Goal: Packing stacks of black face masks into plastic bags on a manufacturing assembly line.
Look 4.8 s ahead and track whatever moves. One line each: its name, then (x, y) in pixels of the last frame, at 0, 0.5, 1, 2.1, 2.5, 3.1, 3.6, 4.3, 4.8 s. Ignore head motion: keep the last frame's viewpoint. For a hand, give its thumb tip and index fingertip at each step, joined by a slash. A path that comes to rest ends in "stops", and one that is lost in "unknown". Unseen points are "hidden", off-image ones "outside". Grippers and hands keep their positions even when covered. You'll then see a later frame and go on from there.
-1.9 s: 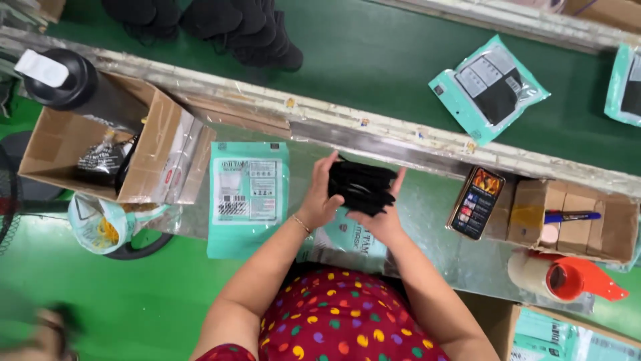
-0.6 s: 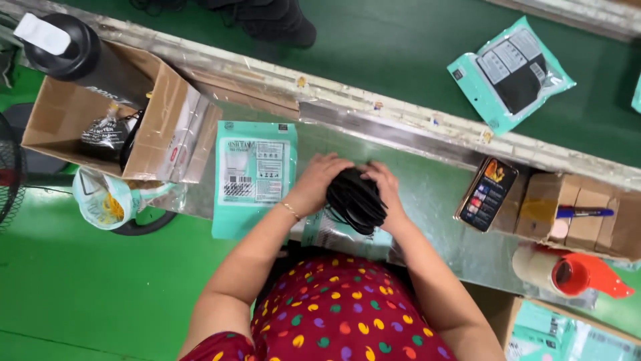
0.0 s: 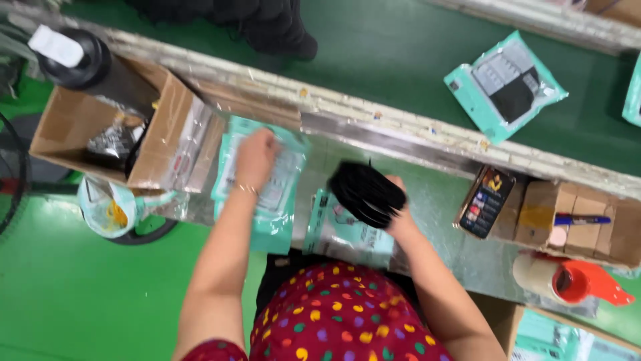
stack of black face masks: (367, 194) (369, 202) (366, 215) (345, 208) (345, 224) (531, 80) stops
teal plastic mask bag: (260, 175) (324, 184) (336, 177) (348, 196) (348, 218) (528, 69) stops
stack of black face masks: (265, 25) (265, 25) (265, 25) (265, 25) (265, 25) (265, 25) (402, 158) (397, 187) (414, 182)
left hand: (279, 145)/(273, 143) (340, 204)/(346, 188) (339, 216)/(339, 204) (351, 174)/(343, 171) (359, 199)/(356, 193) (310, 58)/(308, 47) (366, 157)/(373, 145) (365, 174)/(364, 147) (360, 185)/(363, 159)
right hand: (380, 188)/(379, 187) (362, 196)/(363, 183) (373, 188)/(371, 174) (369, 201)/(373, 189) (362, 201)/(361, 197) (434, 187)/(421, 180) (401, 175)/(409, 156) (406, 187)/(408, 182) (428, 183)/(430, 177)

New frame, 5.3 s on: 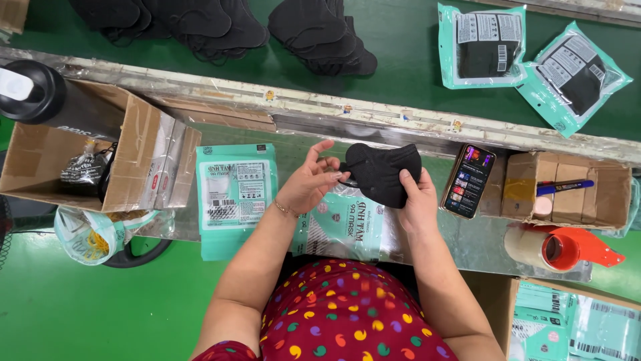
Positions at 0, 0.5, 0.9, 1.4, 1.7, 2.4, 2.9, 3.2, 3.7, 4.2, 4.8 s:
stack of black face masks: (384, 172) (386, 168) (381, 163) (380, 158) (353, 176) (372, 182) (363, 182) (376, 172) (353, 181) (333, 210) (335, 211)
teal plastic mask bag: (236, 194) (236, 194) (236, 194) (236, 194) (236, 194) (237, 194) (260, 169) (294, 175) (327, 206) (342, 206) (344, 209)
left hand: (334, 176)/(332, 143) (331, 162)/(329, 141) (342, 70)/(324, 20) (350, 161)/(368, 137) (336, 211)/(329, 146) (251, 152)/(249, 142) (295, 163)/(289, 158) (325, 198)/(334, 191) (324, 162)/(321, 164) (343, 187)/(338, 179) (345, 192)/(342, 186)
right hand: (404, 172)/(404, 165) (405, 172)/(408, 165) (395, 183)/(410, 162) (381, 174)/(410, 139) (351, 202)/(381, 148) (362, 195)/(362, 183) (352, 205)/(353, 185) (361, 187)/(364, 172) (356, 203)/(351, 192) (356, 195)/(367, 160) (354, 199)/(355, 178)

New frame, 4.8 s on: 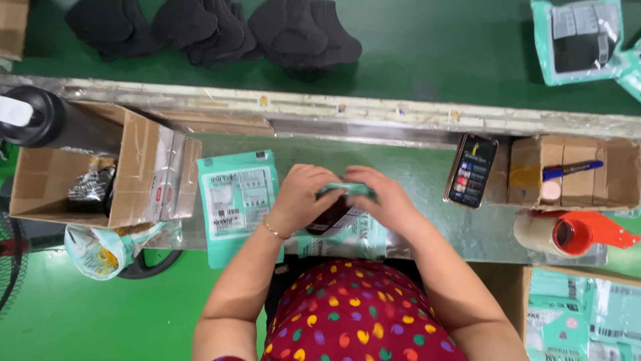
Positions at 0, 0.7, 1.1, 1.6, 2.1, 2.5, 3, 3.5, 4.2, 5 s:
stack of black face masks: (330, 211) (336, 202) (380, 139) (598, 82) stops
teal plastic mask bag: (339, 209) (343, 202) (391, 141) (587, 67) stops
stack of black face masks: (304, 34) (304, 34) (304, 34) (355, 83) (356, 188) (375, 179) (369, 181) (373, 169) (365, 182) (327, 203)
teal plastic mask bag: (237, 201) (237, 201) (237, 201) (237, 201) (237, 201) (237, 201) (235, 198) (288, 174) (311, 206) (330, 198)
left hand: (340, 191)/(336, 186) (331, 184)/(332, 180) (301, 114)/(297, 98) (331, 111)/(349, 90) (347, 222)/(337, 155) (268, 165)/(263, 157) (243, 159)/(232, 158) (316, 199)/(323, 194) (323, 179)/(315, 162) (327, 171)/(321, 169)
right hand: (349, 198)/(349, 177) (355, 191)/(356, 181) (424, 158)/(414, 161) (390, 173)/(437, 143) (349, 215)/(387, 155) (366, 193)/(369, 177) (368, 194)/(367, 179) (364, 179)/(368, 177) (351, 202)/(350, 176) (359, 199)/(358, 192)

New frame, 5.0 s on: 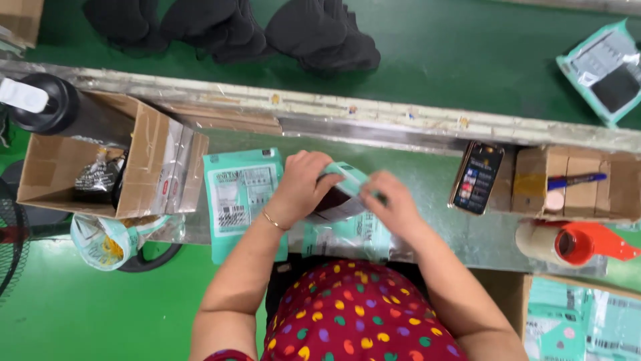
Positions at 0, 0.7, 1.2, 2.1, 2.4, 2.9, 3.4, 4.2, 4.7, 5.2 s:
stack of black face masks: (335, 199) (334, 207) (517, 37) stops
teal plastic mask bag: (339, 194) (342, 208) (525, 31) stops
stack of black face masks: (322, 37) (322, 37) (319, 35) (358, 199) (375, 178) (373, 179) (374, 183) (369, 181) (337, 201) (334, 218)
teal plastic mask bag: (243, 198) (243, 198) (243, 198) (243, 198) (246, 198) (238, 192) (233, 186) (293, 186) (321, 213) (339, 216)
left hand: (334, 168)/(328, 165) (340, 180)/(336, 177) (333, 64)/(325, 36) (330, 190)/(339, 166) (256, 164)/(245, 157) (249, 160)/(239, 159) (248, 153)/(239, 152) (341, 206)/(344, 199) (337, 174)/(336, 178) (350, 193)/(341, 188)
right hand: (365, 198)/(363, 190) (366, 197)/(371, 195) (387, 182)/(380, 175) (359, 197)/(366, 169) (370, 196)/(370, 175) (380, 201)/(374, 183) (384, 200)/(379, 183) (351, 201)/(351, 185) (352, 216)/(346, 203) (359, 204)/(358, 192)

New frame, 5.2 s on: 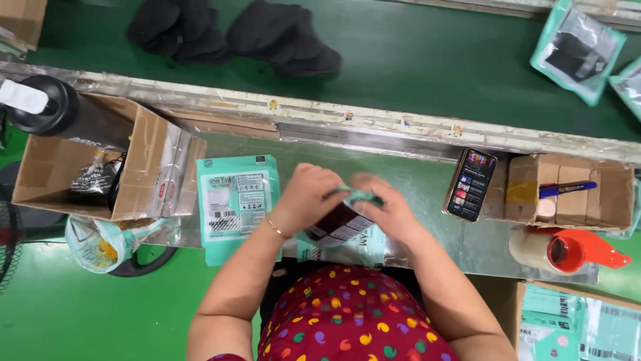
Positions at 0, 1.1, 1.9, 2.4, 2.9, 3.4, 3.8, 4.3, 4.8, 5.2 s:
stack of black face masks: (334, 219) (507, 62) stops
teal plastic mask bag: (340, 216) (501, 53) stops
stack of black face masks: (283, 39) (283, 39) (356, 183) (355, 185) (339, 191) (359, 183) (368, 177) (365, 175) (327, 221) (321, 226)
teal plastic mask bag: (238, 203) (238, 203) (238, 203) (238, 203) (238, 203) (235, 195) (242, 183) (287, 178) (322, 223) (327, 220)
left hand: (348, 195)/(339, 190) (322, 72)/(294, 36) (350, 214)/(339, 150) (337, 198)/(343, 154) (309, 189)/(315, 168) (246, 158)/(234, 150) (255, 154)/(250, 148) (327, 202)/(340, 196) (338, 183)/(343, 186) (345, 196)/(340, 188)
right hand: (356, 206)/(355, 195) (421, 171)/(409, 169) (352, 209)/(401, 154) (351, 201)/(390, 158) (348, 191)/(351, 158) (367, 193)/(375, 177) (359, 195)/(361, 179) (346, 197)/(344, 188) (347, 225)/(341, 215) (350, 203)/(352, 197)

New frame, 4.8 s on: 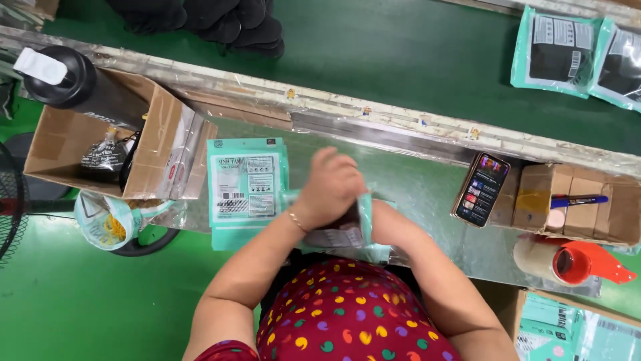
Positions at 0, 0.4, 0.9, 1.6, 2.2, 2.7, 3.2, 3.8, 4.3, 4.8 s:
stack of black face masks: (340, 218) (335, 221) (342, 212) (345, 192) (540, 70) stops
teal plastic mask bag: (335, 219) (342, 216) (348, 209) (353, 195) (530, 59) stops
stack of black face masks: (234, 23) (234, 23) (234, 23) (234, 23) (355, 65) (377, 178) (378, 179) (377, 177) (381, 183) (375, 176)
teal plastic mask bag: (247, 187) (247, 187) (247, 187) (247, 187) (247, 187) (247, 187) (251, 184) (250, 169) (302, 152) (304, 181)
left hand: (351, 181)/(356, 185) (357, 194)/(352, 186) (351, 184)/(346, 180) (338, 160)/(337, 158) (355, 95)/(368, 78) (361, 211)/(355, 147) (267, 153)/(262, 140) (263, 143)/(257, 139) (326, 175)/(325, 167) (349, 204)/(351, 189)
right hand: (354, 224)/(349, 213) (360, 202)/(363, 196) (368, 196)/(370, 192) (393, 189)/(393, 189) (405, 189)/(432, 166) (366, 204)/(417, 155) (371, 194)/(371, 184) (370, 194)/(374, 176) (370, 203)/(370, 187) (356, 200)/(353, 190)

